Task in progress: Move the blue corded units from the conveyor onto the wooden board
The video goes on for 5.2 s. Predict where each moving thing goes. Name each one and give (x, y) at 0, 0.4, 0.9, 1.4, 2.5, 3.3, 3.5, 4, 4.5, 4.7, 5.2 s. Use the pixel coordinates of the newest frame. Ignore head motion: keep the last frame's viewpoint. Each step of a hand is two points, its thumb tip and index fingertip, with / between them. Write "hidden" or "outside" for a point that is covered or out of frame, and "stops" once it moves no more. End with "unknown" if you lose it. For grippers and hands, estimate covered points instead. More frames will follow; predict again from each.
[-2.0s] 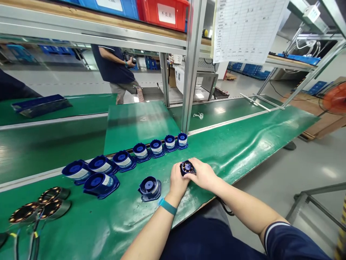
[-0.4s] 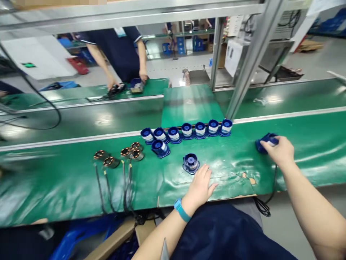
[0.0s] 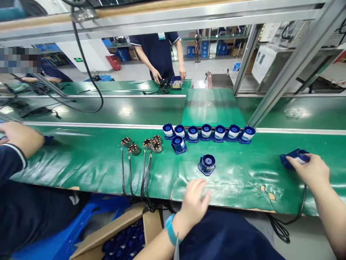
blue plastic housing: (207, 165) (207, 165) (207, 165) (207, 165) (207, 165) (218, 159) (218, 163) (237, 163) (278, 157) (276, 155) (284, 158)
copper-wound stator with cord: (157, 147) (157, 147) (167, 163) (195, 176) (206, 162) (220, 157) (218, 161) (236, 161) (282, 156) (280, 153) (287, 155)
left hand: (206, 190)/(206, 181) (161, 180)/(153, 173) (183, 193)/(185, 185) (209, 217)/(214, 210) (209, 171)/(203, 158) (223, 216)/(222, 193) (231, 221)/(225, 192) (249, 240)/(244, 208) (296, 251)/(286, 217) (209, 192)/(208, 180) (153, 174)/(154, 174)
right hand: (284, 158)/(302, 158) (266, 154)/(276, 145) (166, 180)/(167, 166) (194, 182)/(196, 181) (206, 171)/(207, 159) (210, 165)/(214, 154) (210, 166)/(214, 156) (222, 168)/(226, 157) (269, 156)/(275, 150) (270, 153)/(276, 147) (177, 169)/(177, 161)

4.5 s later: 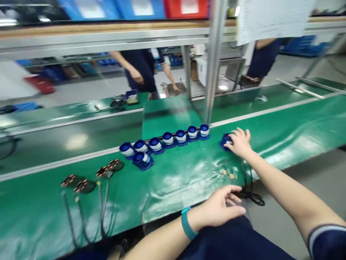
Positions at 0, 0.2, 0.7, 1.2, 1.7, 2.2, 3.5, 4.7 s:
blue plastic housing: (143, 160) (143, 160) (143, 160) (143, 160) (143, 160) (180, 165) (182, 166) (197, 150)
copper-wound stator with cord: (115, 165) (115, 165) (115, 165) (137, 194) (192, 162) (185, 156) (183, 164) (199, 148)
left hand: (245, 211)/(240, 187) (178, 197)/(176, 186) (115, 206)/(117, 206) (169, 218)/(172, 215) (157, 163)/(129, 160) (189, 170)/(177, 159) (199, 211)/(199, 210) (225, 211)/(229, 222)
right hand: (224, 143)/(227, 137) (223, 140)/(227, 134) (143, 187)/(143, 179) (139, 206)/(140, 199) (192, 165)/(194, 164) (185, 163)/(186, 163) (180, 175)/(180, 162) (192, 157)/(196, 146)

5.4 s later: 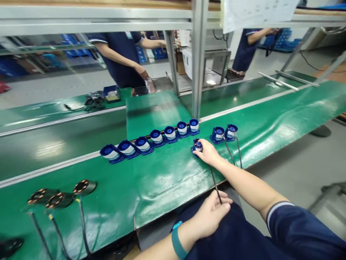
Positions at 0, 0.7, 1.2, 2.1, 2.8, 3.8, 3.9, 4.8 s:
blue plastic housing: (197, 147) (208, 142) stops
copper-wound stator with cord: (198, 145) (209, 138) stops
blue plastic housing: (182, 129) (182, 129) (182, 129) (186, 129) (180, 135) (174, 160) (174, 160) (177, 147)
copper-wound stator with cord: (85, 188) (86, 185) (120, 201) (188, 155) (189, 154) (174, 156) (174, 157) (178, 146)
left hand: (233, 207)/(229, 200) (96, 217)/(91, 216) (148, 217)/(154, 208) (191, 132)/(190, 125) (180, 139)/(176, 140) (177, 161)/(171, 153) (176, 161)/(170, 153) unknown
right hand: (195, 152)/(198, 143) (180, 151)/(183, 139) (120, 218)/(115, 204) (184, 161)/(187, 157) (185, 159)/(187, 156) (171, 161)/(171, 151) (171, 164)/(172, 154) (171, 158)/(176, 145)

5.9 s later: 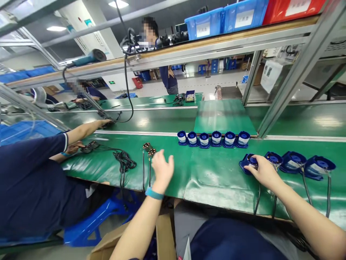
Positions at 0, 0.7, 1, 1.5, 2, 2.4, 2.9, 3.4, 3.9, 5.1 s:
blue plastic housing: (204, 141) (204, 141) (204, 141) (204, 140) (213, 161) (213, 164) (216, 166) (219, 160) (225, 158) (223, 164)
copper-wound stator with cord: (152, 152) (202, 169) (221, 173) (211, 174) (263, 161) (218, 158) (217, 163) (221, 159) (228, 155) (225, 162)
left hand: (174, 158)/(167, 151) (204, 170)/(202, 174) (222, 180)/(215, 171) (205, 141)/(201, 136) (219, 165)/(208, 149) (218, 168)/(212, 158) (218, 170)/(213, 158) (242, 214)/(236, 193) (254, 235)/(247, 201) (211, 182)/(207, 174)
right hand: (245, 164)/(250, 158) (219, 173)/(219, 168) (217, 175)/(221, 175) (204, 179)/(208, 175) (244, 171)/(252, 167) (214, 164)/(216, 164) (213, 171)/(216, 162) (215, 164)/(219, 155) (220, 163)/(225, 156) (216, 170)/(221, 162)

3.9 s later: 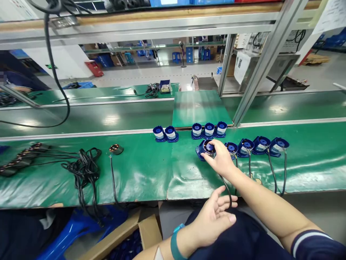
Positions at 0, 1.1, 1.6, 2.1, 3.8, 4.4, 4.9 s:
blue plastic housing: (205, 150) (204, 156) (207, 156) (209, 156) stops
copper-wound stator with cord: (208, 147) (206, 154) (209, 154) (211, 154) stops
blue plastic housing: (171, 134) (171, 134) (171, 134) (171, 134) (170, 158) (174, 161) (174, 162)
copper-wound stator with cord: (116, 149) (116, 149) (113, 150) (134, 155) (184, 162) (175, 154) (176, 154)
left hand: (236, 220)/(228, 188) (193, 178)/(189, 169) (132, 149)/(127, 147) (141, 154)/(136, 154) (177, 162)/(169, 152) (182, 164)/(174, 152) (181, 164)/(174, 153)
right hand: (201, 157)/(205, 149) (198, 163)/(202, 154) (202, 163)/(205, 153) (200, 163)/(205, 149) (185, 173)/(186, 167) (175, 160)/(174, 158) (175, 160)/(176, 159)

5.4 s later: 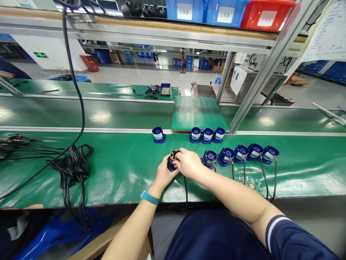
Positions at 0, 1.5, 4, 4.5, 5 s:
blue plastic housing: (172, 163) (174, 167) (181, 158) (186, 164) (190, 165)
copper-wound stator with cord: (175, 156) (176, 164) (181, 158) (186, 163) (190, 162)
right hand: (174, 161)/(175, 161) (178, 169)/(177, 160) (173, 168)/(180, 157) (178, 173)/(185, 161) (191, 166)/(198, 155)

